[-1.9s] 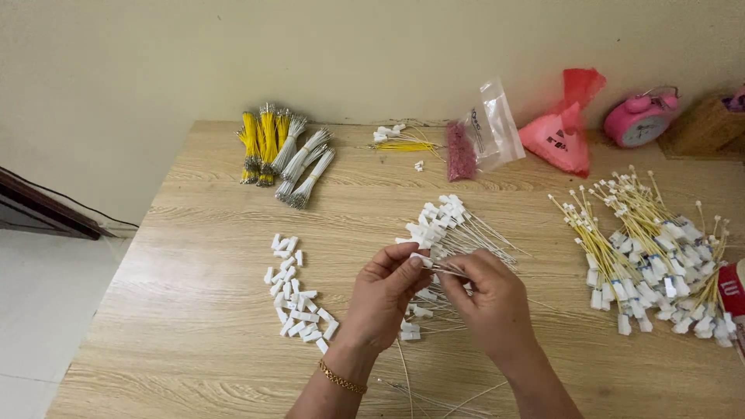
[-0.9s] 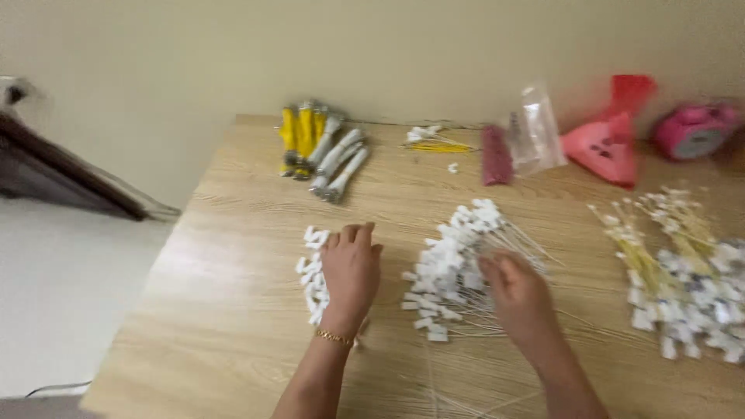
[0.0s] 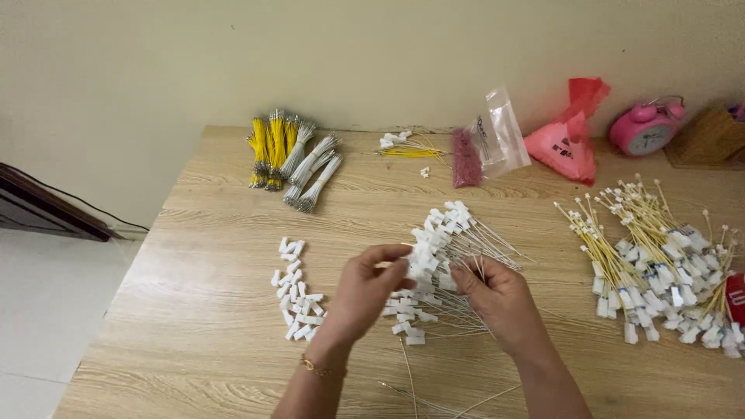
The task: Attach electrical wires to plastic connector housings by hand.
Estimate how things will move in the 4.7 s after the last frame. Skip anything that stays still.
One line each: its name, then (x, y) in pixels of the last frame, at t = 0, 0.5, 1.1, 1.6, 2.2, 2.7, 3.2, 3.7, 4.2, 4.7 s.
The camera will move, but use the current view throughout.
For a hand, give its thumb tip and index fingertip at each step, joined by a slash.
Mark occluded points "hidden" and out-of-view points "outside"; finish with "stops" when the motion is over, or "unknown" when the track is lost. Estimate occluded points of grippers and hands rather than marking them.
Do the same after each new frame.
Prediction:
bunch of white wires: (478, 269) (471, 277) (468, 267) (473, 273) (471, 276) (468, 275) (464, 273) (483, 247) (486, 256) (481, 271)
white connector housing: (409, 265) (433, 271) (427, 269) (426, 262) (427, 262) (432, 265) (428, 262) hidden hidden hidden
white connector housing: (299, 248) (299, 248) (299, 248) (299, 248) (299, 248) (299, 248) (299, 248) (334, 241) (372, 234) (430, 259)
left hand: (405, 263)/(410, 252) (431, 266)/(439, 270) (418, 264)/(425, 252) (411, 253)/(418, 252) (413, 254)/(419, 253) (422, 258)/(426, 257) (426, 261)/(423, 256) (305, 248)/(302, 247) (377, 240)/(372, 224) (420, 258)/(423, 246)
right hand: (458, 272)/(455, 281) (452, 283)/(449, 280) (460, 275)/(453, 266) (456, 279)/(452, 272) (451, 282)/(452, 285) (451, 281)/(452, 280) (453, 275)/(455, 278) (481, 259)/(484, 248) (470, 265)/(462, 261) (459, 275)/(455, 271)

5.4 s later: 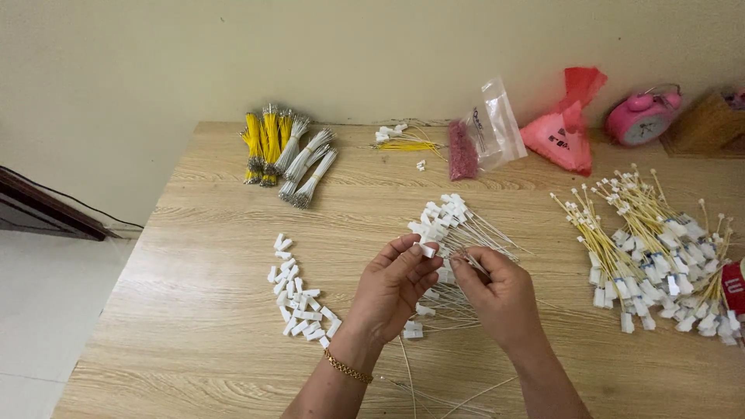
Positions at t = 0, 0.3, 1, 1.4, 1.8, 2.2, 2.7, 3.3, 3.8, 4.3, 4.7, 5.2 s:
bunch of white wires: (474, 264) (470, 265) (466, 262) (460, 260) (463, 256) (480, 245) (484, 251) (470, 267) (475, 255) (474, 264) stops
white connector housing: (279, 241) (279, 241) (279, 241) (279, 241) (279, 241) (286, 238) (293, 235) (443, 261) (441, 260) (427, 260) (427, 251) (432, 263)
left hand: (414, 248)/(417, 239) (416, 248)/(419, 240) (421, 252)/(422, 242) (423, 252)/(423, 242) (433, 252)/(432, 242) (298, 237)/(288, 226) (305, 239)/(299, 230) (442, 259)/(446, 259) (440, 256)/(443, 265) (422, 251)/(426, 247) (416, 254)/(425, 241) (420, 263)/(429, 254)
right hand: (457, 265)/(453, 263) (453, 268)/(456, 261) (449, 267)/(455, 258) (446, 263)/(455, 262) (451, 260)/(452, 262) (474, 252)/(470, 242) (471, 260)/(470, 262) (455, 272)/(453, 274) (458, 266)/(455, 267) (455, 268)/(451, 264) (455, 269)/(456, 264) (459, 271)/(463, 262)

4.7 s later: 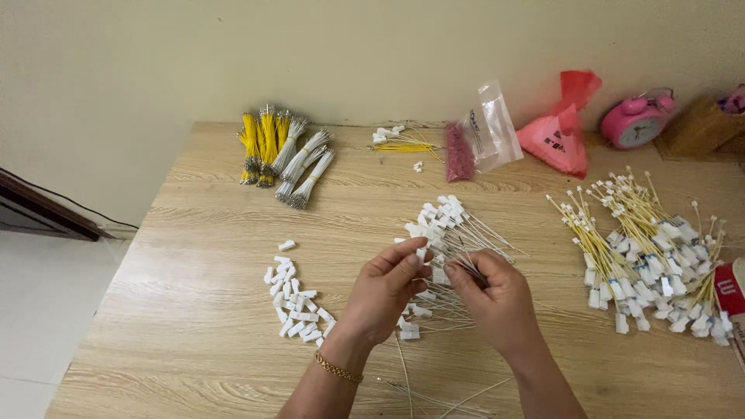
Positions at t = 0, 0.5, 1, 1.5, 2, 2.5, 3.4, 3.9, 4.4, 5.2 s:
white connector housing: (423, 253) (428, 265) (427, 264) (427, 263) (429, 263) (427, 267) hidden hidden hidden hidden
white connector housing: (286, 244) (286, 244) (286, 244) (286, 244) (286, 244) (286, 244) (381, 242) (419, 255) (421, 258) (428, 261)
left hand: (412, 256)/(421, 243) (416, 265)/(425, 256) (412, 261)/(424, 255) (412, 259)/(423, 255) (415, 260)/(425, 256) (421, 263)/(428, 258) (382, 247)/(383, 234) (411, 252)/(416, 241) (408, 254)/(413, 249) (419, 262)/(422, 257)

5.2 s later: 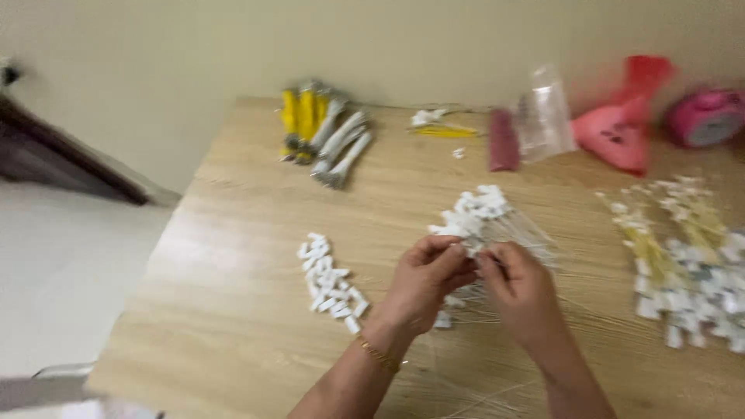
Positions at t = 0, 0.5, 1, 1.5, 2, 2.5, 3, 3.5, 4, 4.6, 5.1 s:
bunch of white wires: (494, 258) (498, 245) (491, 244) (492, 263) (492, 260) (516, 252) (501, 259) (496, 260) (491, 257) (510, 259) (500, 260)
left hand: (455, 248)/(457, 243) (351, 274)/(341, 265) (396, 239)/(391, 237) (465, 249)/(470, 250) (466, 249)/(472, 251) (446, 233)/(460, 231) (443, 234)/(456, 235) (448, 235)/(459, 238) (417, 265)/(406, 235) (350, 300)/(364, 288) (425, 266)/(423, 249)
right hand: (481, 259)/(484, 264) (494, 249)/(490, 241) (490, 252)/(487, 252) (482, 267)/(484, 269) (483, 265)/(481, 258) (495, 259)/(490, 255) (486, 262)/(488, 259) (482, 261)/(486, 261) (487, 260)/(483, 257) (503, 262)/(501, 258) (493, 263)/(491, 263)

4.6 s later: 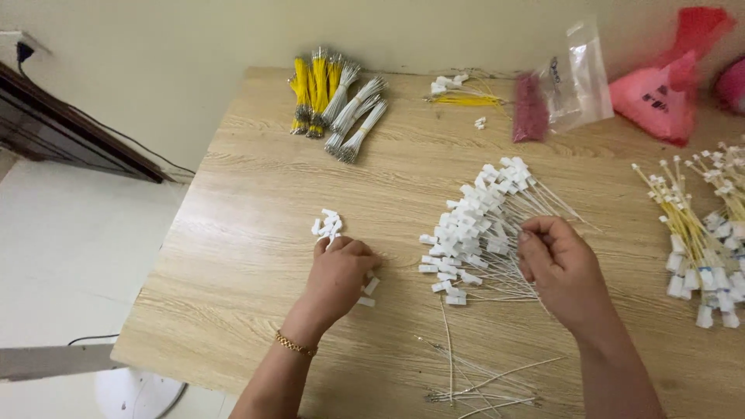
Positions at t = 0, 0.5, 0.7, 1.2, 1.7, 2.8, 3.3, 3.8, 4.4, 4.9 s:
bunch of white wires: (531, 235) (520, 236) (517, 241) (511, 234) (517, 235) (517, 237) (521, 239) (512, 221) (526, 232) (512, 225)
white connector housing: hidden (441, 226) (481, 223) (495, 228) (493, 227) (478, 221) (493, 228) hidden hidden hidden
left hand: (364, 275)/(377, 264) (440, 241)/(439, 224) (479, 227)/(487, 216) (491, 227)/(497, 231) (486, 223)/(493, 230) (460, 210)/(468, 212) (474, 221)/(478, 221) (409, 197)/(396, 176) (339, 224)/(349, 219) (438, 212)/(449, 200)
right hand: (524, 238)/(521, 233) (513, 239)/(510, 239) (508, 244)/(510, 242) (510, 241)/(506, 233) (508, 241)/(505, 236) (505, 239)/(509, 232) (508, 247)/(512, 242) (513, 230)/(507, 217) (521, 236)/(541, 218) (512, 234)/(506, 230)

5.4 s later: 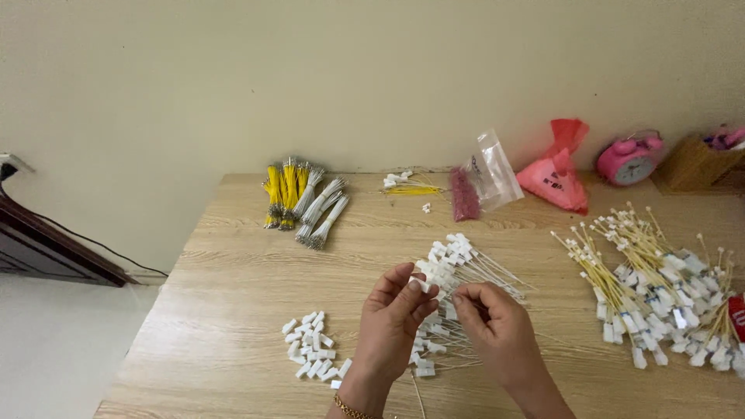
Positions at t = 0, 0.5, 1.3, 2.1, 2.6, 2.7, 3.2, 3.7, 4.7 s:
white connector housing: (419, 284) (424, 291) (423, 294) (431, 293) (438, 290) hidden hidden hidden hidden
loose white wire: (418, 395) (418, 395) (418, 395) (418, 395) (418, 395) (418, 395) (418, 395) (428, 377) (461, 418)
left hand: (413, 284)/(413, 271) (416, 291)/(417, 279) (416, 294)/(417, 283) (421, 294)/(420, 285) (434, 292)/(431, 284) (431, 295)/(425, 286) outside/(378, 417) outside (273, 351)/(279, 328)
right hand: (459, 302)/(457, 299) (451, 306)/(454, 301) (446, 307)/(448, 300) (445, 307)/(450, 301) (463, 312)/(465, 295) (480, 320)/(480, 308) outside/(422, 415) (417, 385)/(428, 383) outside/(498, 414)

